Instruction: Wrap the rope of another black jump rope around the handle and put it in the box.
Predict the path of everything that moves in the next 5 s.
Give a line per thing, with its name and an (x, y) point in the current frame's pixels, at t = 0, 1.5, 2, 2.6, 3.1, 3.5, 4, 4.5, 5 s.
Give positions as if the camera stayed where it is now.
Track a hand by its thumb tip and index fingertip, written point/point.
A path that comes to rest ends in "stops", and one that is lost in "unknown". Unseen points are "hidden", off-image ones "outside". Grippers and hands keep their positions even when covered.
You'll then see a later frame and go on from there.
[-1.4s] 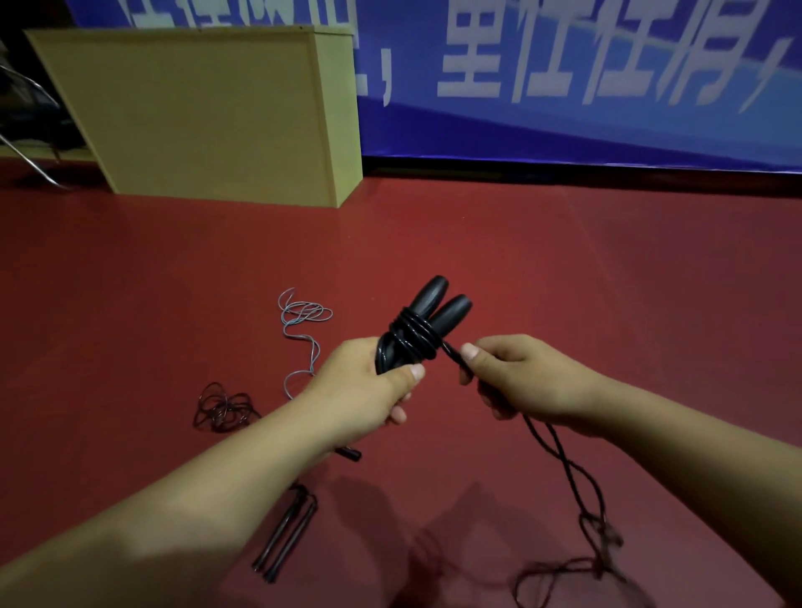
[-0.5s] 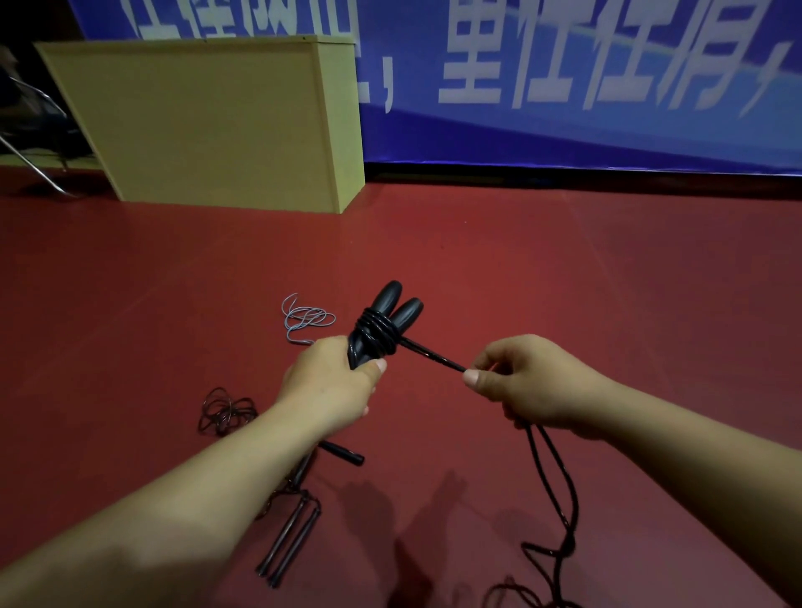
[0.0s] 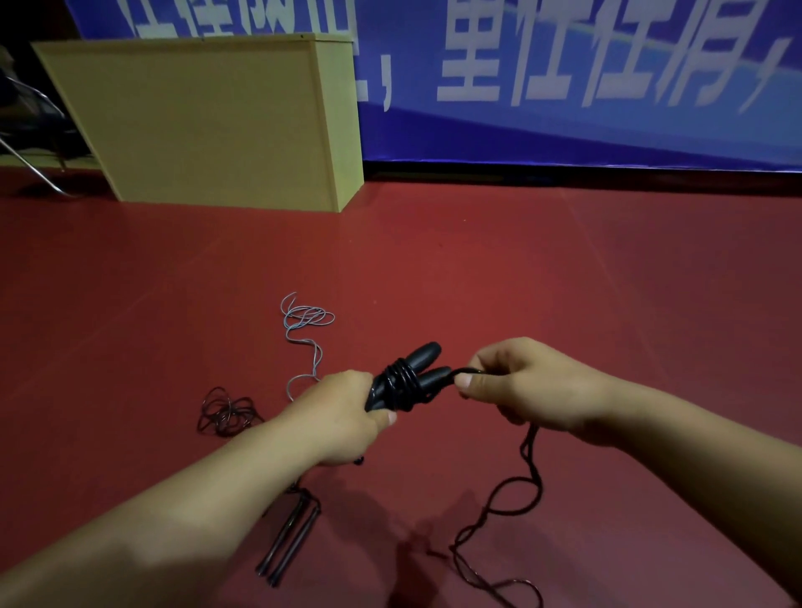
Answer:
black jump rope with thick handles: (401, 385) (464, 352) (410, 335) (409, 327) (449, 364) (482, 399) (515, 421) (485, 347) (410, 319)
left hand: (393, 413)/(374, 414) (463, 404)/(456, 402) (407, 371)/(400, 380) (406, 355)/(393, 370) (428, 391)/(407, 396) (455, 431)/(432, 429) (490, 457)/(465, 452) (480, 396)/(470, 399) (413, 352)/(411, 363)
right hand: (452, 377)/(477, 396) (491, 346)/(488, 356) (481, 375)/(490, 376) (523, 354)/(538, 376) (510, 343)/(506, 358) (520, 329)/(513, 341) (513, 356)/(516, 353) (511, 359)/(510, 374) (484, 369)/(485, 384)

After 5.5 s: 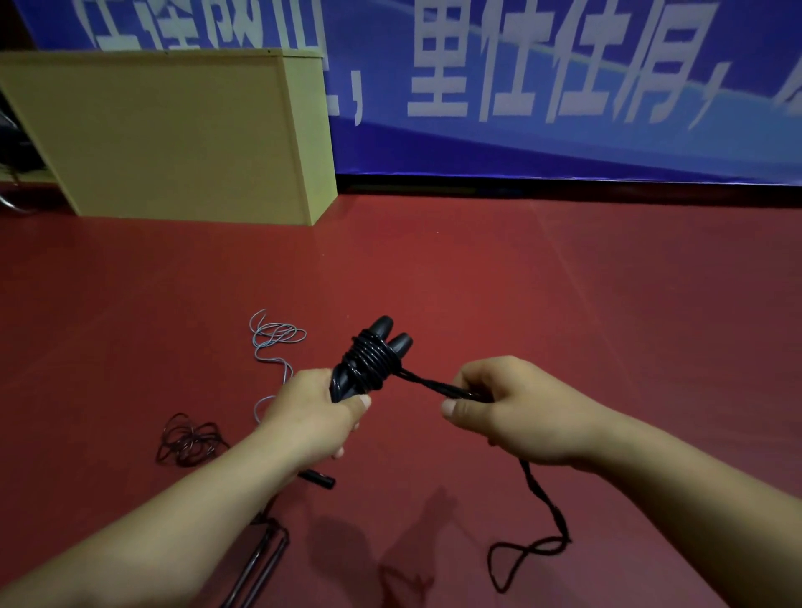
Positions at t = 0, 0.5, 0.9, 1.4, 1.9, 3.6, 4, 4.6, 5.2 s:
black jump rope with thick handles: (368, 361) (445, 417) (466, 456) (455, 394) (416, 343) (442, 444) (472, 466) (489, 398) (415, 355)
left hand: (361, 396)/(353, 408) (419, 452)/(396, 452) (441, 508)/(426, 506) (455, 457)/(462, 461) (438, 398)/(431, 394) (414, 461)/(395, 457) (437, 489)/(428, 483) (457, 466)/(470, 458) (404, 393)/(396, 406)
right hand: (440, 400)/(462, 413) (468, 364)/(470, 375) (476, 398)/(482, 385) (457, 382)/(458, 406) (427, 374)/(422, 394) (430, 397)/(436, 401) (454, 401)/(469, 388) (465, 398)/(449, 390) (424, 414)/(405, 406)

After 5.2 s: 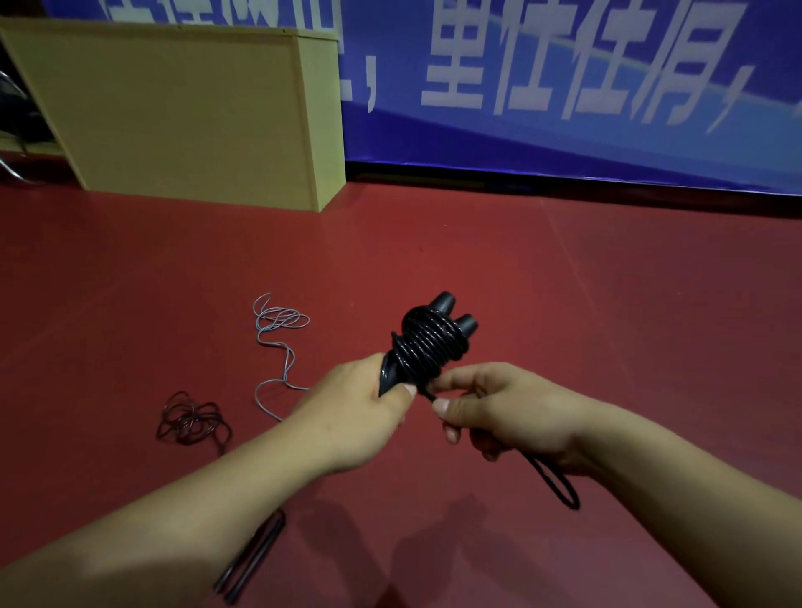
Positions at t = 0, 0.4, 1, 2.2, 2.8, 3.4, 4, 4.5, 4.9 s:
black jump rope with thick handles: (425, 345) (413, 341) (416, 336) (455, 468) (514, 480) (455, 327) (421, 336) (428, 446) (441, 439)
left hand: (412, 382)/(402, 394) (398, 373)/(393, 381) (399, 369)/(394, 377) (412, 458)/(413, 463) (458, 488)/(454, 489) (435, 364)/(433, 387) (404, 361)/(397, 375) (417, 443)/(409, 435) (423, 399)/(427, 402)
right hand: (430, 404)/(412, 395) (425, 394)/(428, 413) (429, 386)/(436, 411) (414, 411)/(425, 412) (473, 404)/(480, 415) (433, 377)/(437, 402) (423, 387)/(451, 408) (414, 413)/(426, 419) (428, 363)/(449, 387)

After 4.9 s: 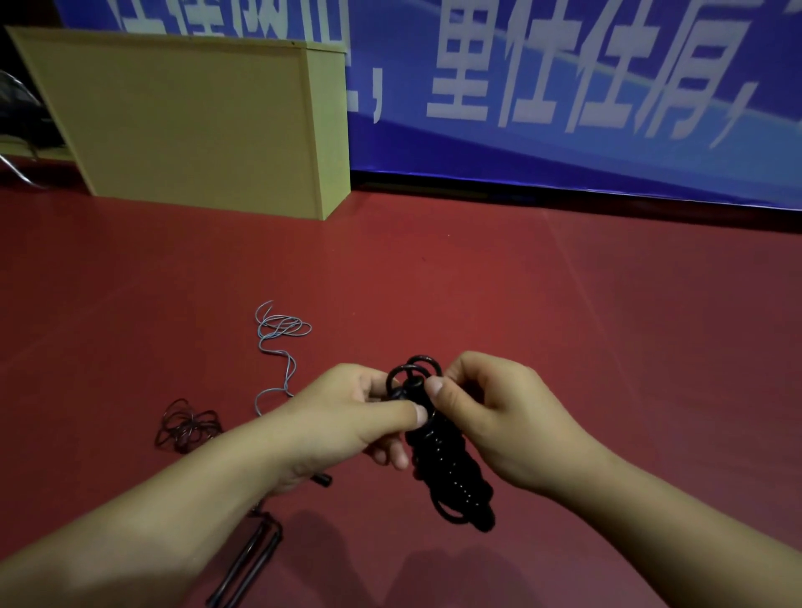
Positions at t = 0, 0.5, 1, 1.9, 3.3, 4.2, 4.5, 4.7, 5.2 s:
black jump rope with thick handles: (444, 458) (458, 439) (410, 449) (382, 462) (383, 455) (411, 464) (420, 449) (418, 445) (399, 448)
left hand: (426, 416)/(430, 419) (422, 385)/(419, 402) (440, 361)/(419, 381) (413, 358)/(434, 382) (416, 366)/(443, 365) (422, 368)/(461, 381) (419, 358)/(469, 368) (424, 358)/(464, 360) (422, 362)/(444, 356)
right hand: (431, 379)/(453, 404) (426, 366)/(453, 388) (432, 385)/(445, 404) (431, 366)/(446, 376) (432, 381)/(428, 369) (425, 371)/(449, 379) (434, 351)/(461, 370) (432, 345)/(460, 369) (428, 350)/(434, 363)

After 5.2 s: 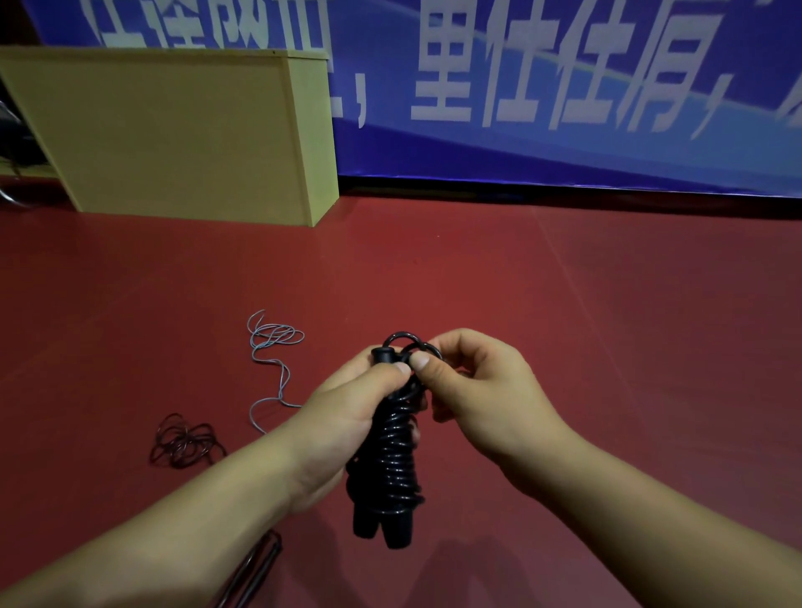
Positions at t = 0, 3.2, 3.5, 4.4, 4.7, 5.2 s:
black jump rope with thick handles: (386, 454) (393, 457) (378, 447) (377, 425) (363, 399) (166, 434)
right hand: (412, 355)/(418, 367) (413, 359)/(420, 366) (431, 343)/(403, 360) (437, 338)/(436, 361) (432, 327)/(430, 355) (251, 376)/(244, 385)

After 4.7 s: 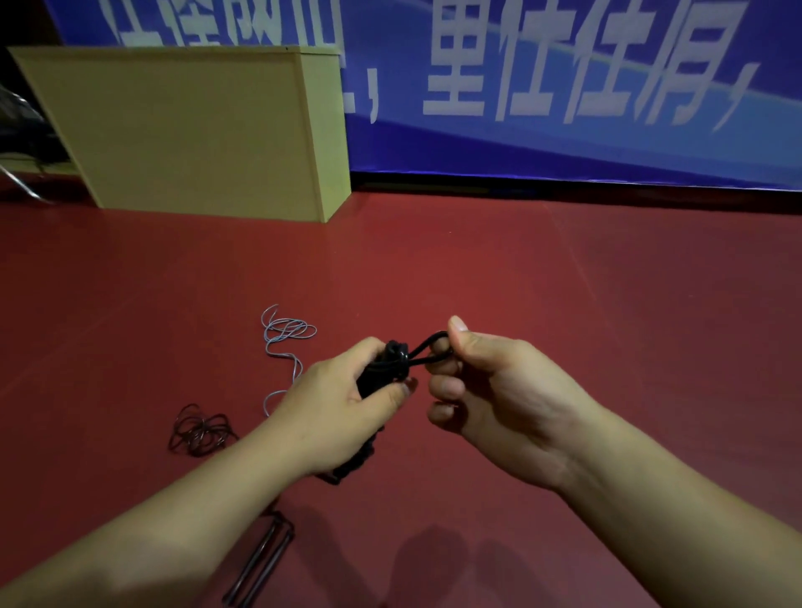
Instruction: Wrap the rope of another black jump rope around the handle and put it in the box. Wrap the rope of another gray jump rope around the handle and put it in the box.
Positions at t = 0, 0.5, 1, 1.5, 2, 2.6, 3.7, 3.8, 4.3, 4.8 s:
black jump rope with thick handles: (373, 391) (185, 422) outside outside outside outside hidden hidden hidden hidden
gray jump rope with black handles: (296, 369) (296, 369) (296, 369) (296, 369) (296, 369) (296, 369) (270, 395) (270, 394) (325, 379) (427, 347)
left hand: (410, 385)/(391, 378) (254, 385)/(224, 400) (66, 576)/(62, 594) outside outside outside (292, 477)/(284, 483) (297, 470)/(295, 484) (360, 413)/(364, 417) (444, 318)/(452, 318)
right hand: (442, 321)/(440, 349) (265, 367)/(259, 376) (70, 562)/(66, 567) outside outside (161, 582)/(156, 582) (318, 479)/(319, 485) (320, 478)/(316, 490) (367, 426)/(360, 431) (468, 327)/(463, 333)

